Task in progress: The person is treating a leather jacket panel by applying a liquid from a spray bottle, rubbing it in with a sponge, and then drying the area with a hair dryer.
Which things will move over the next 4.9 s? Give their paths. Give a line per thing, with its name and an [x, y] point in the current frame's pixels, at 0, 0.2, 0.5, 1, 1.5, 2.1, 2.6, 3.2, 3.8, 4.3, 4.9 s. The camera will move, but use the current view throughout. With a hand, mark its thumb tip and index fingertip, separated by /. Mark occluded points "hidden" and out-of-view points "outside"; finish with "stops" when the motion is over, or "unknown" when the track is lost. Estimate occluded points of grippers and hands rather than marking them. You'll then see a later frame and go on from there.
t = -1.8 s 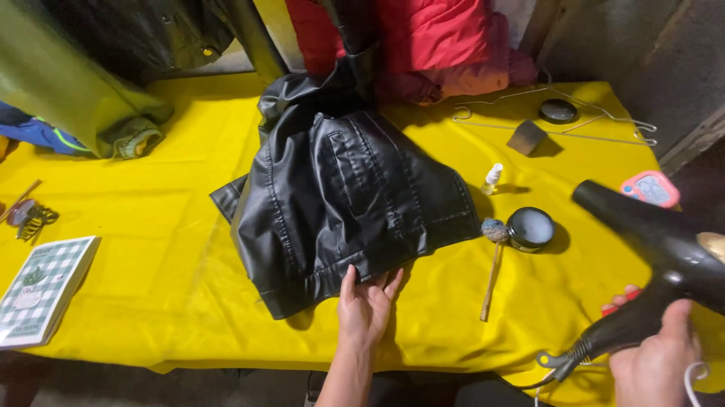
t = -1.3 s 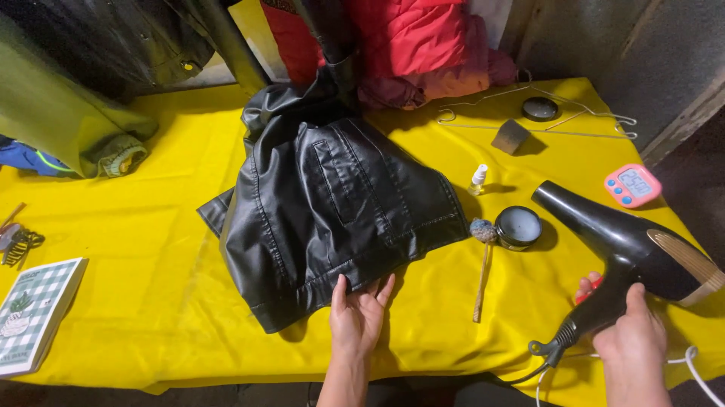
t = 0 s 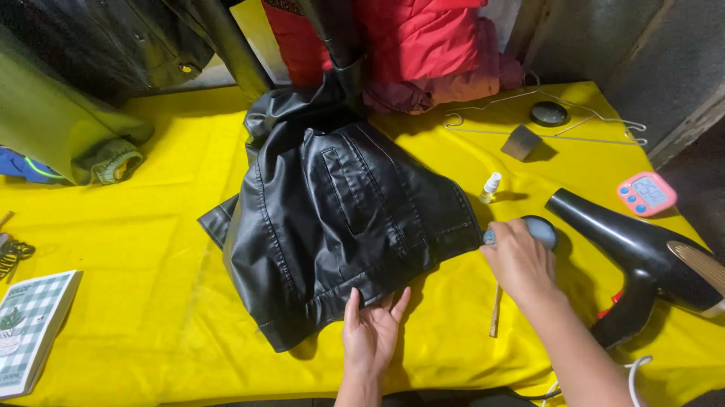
sponge applicator on a wooden stick: [492, 240] [495, 243] [490, 242] [457, 242] [418, 249] [380, 291] [386, 291] [433, 267] [449, 262] [534, 204] [537, 236]
left hand: [349, 285]/[364, 266] [348, 284]/[364, 265] [347, 285]/[363, 266] [349, 283]/[366, 268] [353, 284]/[369, 268] [396, 281]/[387, 249] [398, 275]/[398, 257] [434, 254]/[441, 252] [448, 255]/[454, 251] [435, 272]/[435, 259] [362, 297]/[365, 296]
right hand: [485, 252]/[493, 227] [491, 259]/[510, 229] [496, 255]/[500, 233] [479, 258]/[478, 241] [442, 261]/[446, 247] [421, 291]/[412, 272] [428, 303]/[419, 283] [452, 276]/[445, 237] [452, 261]/[450, 249] [534, 225]/[539, 201] [547, 244]/[541, 230]

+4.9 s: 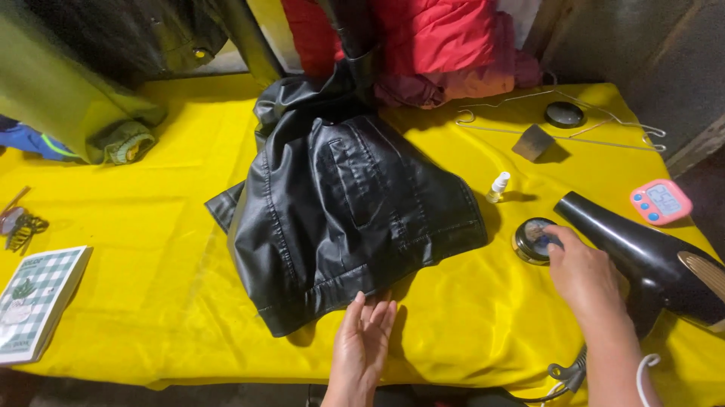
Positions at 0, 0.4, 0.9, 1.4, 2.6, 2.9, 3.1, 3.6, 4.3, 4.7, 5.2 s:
sponge applicator on a wooden stick: [543, 237] [547, 235] [390, 263] [376, 269] [388, 246] [372, 263] [415, 244] [479, 218] [438, 267] [439, 270] [442, 256]
left hand: [362, 289]/[365, 289] [382, 282]/[380, 270] [330, 285]/[343, 265] [338, 285]/[359, 264] [332, 282]/[345, 263] [339, 277]/[361, 257] [342, 276]/[358, 256] [391, 247]/[397, 236] [383, 288]/[403, 275] [395, 271]/[418, 259] [381, 267]/[407, 250]
right hand: [554, 247]/[548, 233] [561, 253]/[556, 235] [410, 286]/[396, 261] [395, 287]/[385, 267] [409, 266]/[400, 243] [393, 288]/[381, 261] [434, 266]/[426, 243] [492, 247]/[491, 218] [459, 294]/[451, 267] [457, 295]/[449, 269] [459, 282]/[450, 255]

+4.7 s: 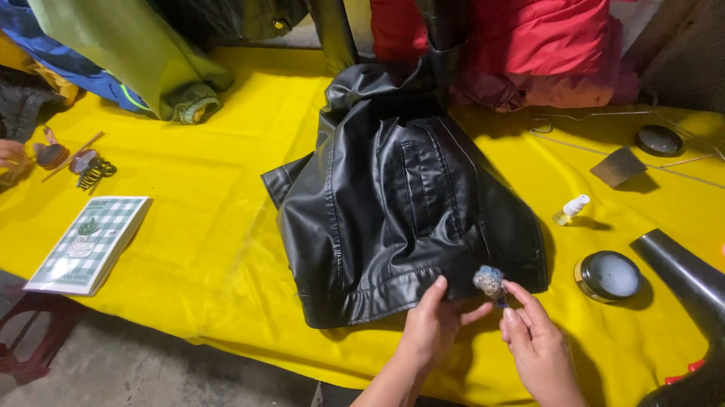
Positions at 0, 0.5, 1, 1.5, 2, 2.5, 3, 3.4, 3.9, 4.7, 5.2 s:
sponge applicator on a wooden stick: [492, 285] [498, 270] [467, 278] [457, 281] [458, 280] [459, 280] [498, 278] [474, 287] [482, 279] [462, 290] [474, 285]
left hand: [445, 277]/[471, 269] [432, 270]/[460, 257] [436, 282]/[466, 275] [435, 283]/[458, 278] [444, 282]/[456, 280] [448, 286]/[460, 276] [444, 287]/[463, 280] [440, 288]/[470, 283] [428, 287]/[462, 277] [436, 285]/[464, 279] [434, 287]/[463, 277]
right hand: [508, 315]/[502, 286] [512, 301]/[507, 272] [474, 296]/[471, 274] [457, 301]/[460, 281] [463, 297]/[461, 284] [466, 293]/[462, 271] [511, 292]/[508, 272] [486, 305]/[480, 278] [494, 298]/[489, 268] [480, 308]/[467, 278] [491, 306]/[479, 276]

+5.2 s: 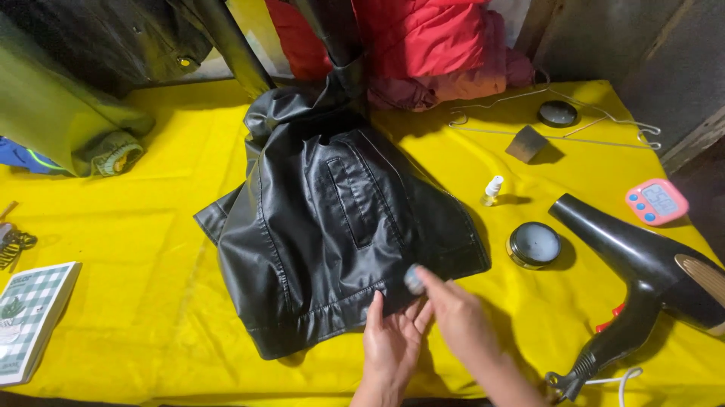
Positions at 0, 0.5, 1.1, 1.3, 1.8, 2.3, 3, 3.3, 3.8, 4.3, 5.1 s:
sponge applicator on a wooden stick: [416, 280] [419, 272] [379, 293] [378, 290] [377, 300] [338, 309] [386, 295] [449, 265] [479, 256] [487, 271] [487, 271]
left hand: [379, 291]/[406, 274] [333, 308]/[350, 285] [351, 305]/[377, 284] [346, 309]/[371, 287] [339, 311]/[367, 288] [328, 313]/[347, 293] [343, 305]/[369, 286] [343, 309]/[358, 285] stops
right hand: [434, 297]/[418, 271] [435, 291]/[425, 258] [403, 311]/[383, 283] [402, 306]/[381, 280] [399, 316]/[380, 290] [354, 331]/[339, 296] [405, 308]/[391, 284] [461, 288]/[458, 254] [487, 276]/[488, 247] [554, 293]/[576, 261] [630, 310]/[647, 302]

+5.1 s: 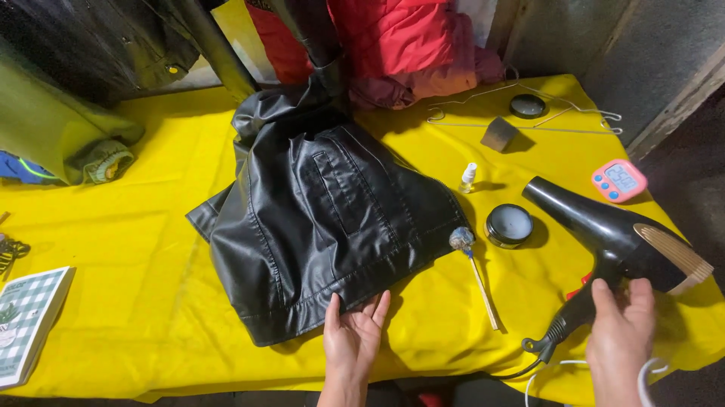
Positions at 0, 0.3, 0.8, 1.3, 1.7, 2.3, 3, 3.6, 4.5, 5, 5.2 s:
small spray bottle with white nozzle: [468, 177] [468, 177] [469, 177] [418, 200] [356, 294] [379, 280] [409, 261] [414, 255] [471, 159] [462, 168] [462, 173]
left hand: [330, 292]/[346, 275] [332, 292]/[346, 274] [333, 293]/[347, 273] [332, 288]/[350, 271] [338, 294]/[361, 278] [337, 292]/[356, 273] [338, 290]/[357, 273] [342, 293]/[359, 277] [338, 296]/[352, 277] stops
right hand: [600, 280]/[615, 273] [530, 268]/[585, 235] [467, 178]/[489, 154] [409, 210]/[418, 176] [357, 305]/[340, 275] [381, 287]/[372, 262] [407, 273]/[402, 249] [411, 266]/[407, 241] [470, 159]/[478, 136] [458, 169]/[464, 159] [461, 170]/[480, 139]

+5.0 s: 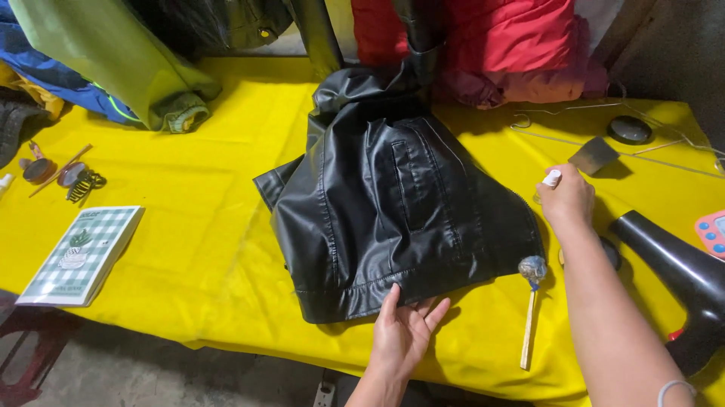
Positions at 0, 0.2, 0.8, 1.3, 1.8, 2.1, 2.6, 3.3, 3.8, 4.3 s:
black and gold hair dryer: [693, 285] [693, 285] [693, 285] outside hidden [639, 380] outside [679, 359] outside [723, 378]
right hand: [540, 185]/[549, 174] [546, 186]/[577, 157] [692, 351]/[723, 351] [697, 317]/[697, 321] [660, 359]/[649, 343] [561, 381]/[552, 380] [606, 374]/[580, 383] [614, 355]/[572, 358] [622, 369]/[595, 374] [603, 370]/[580, 372]

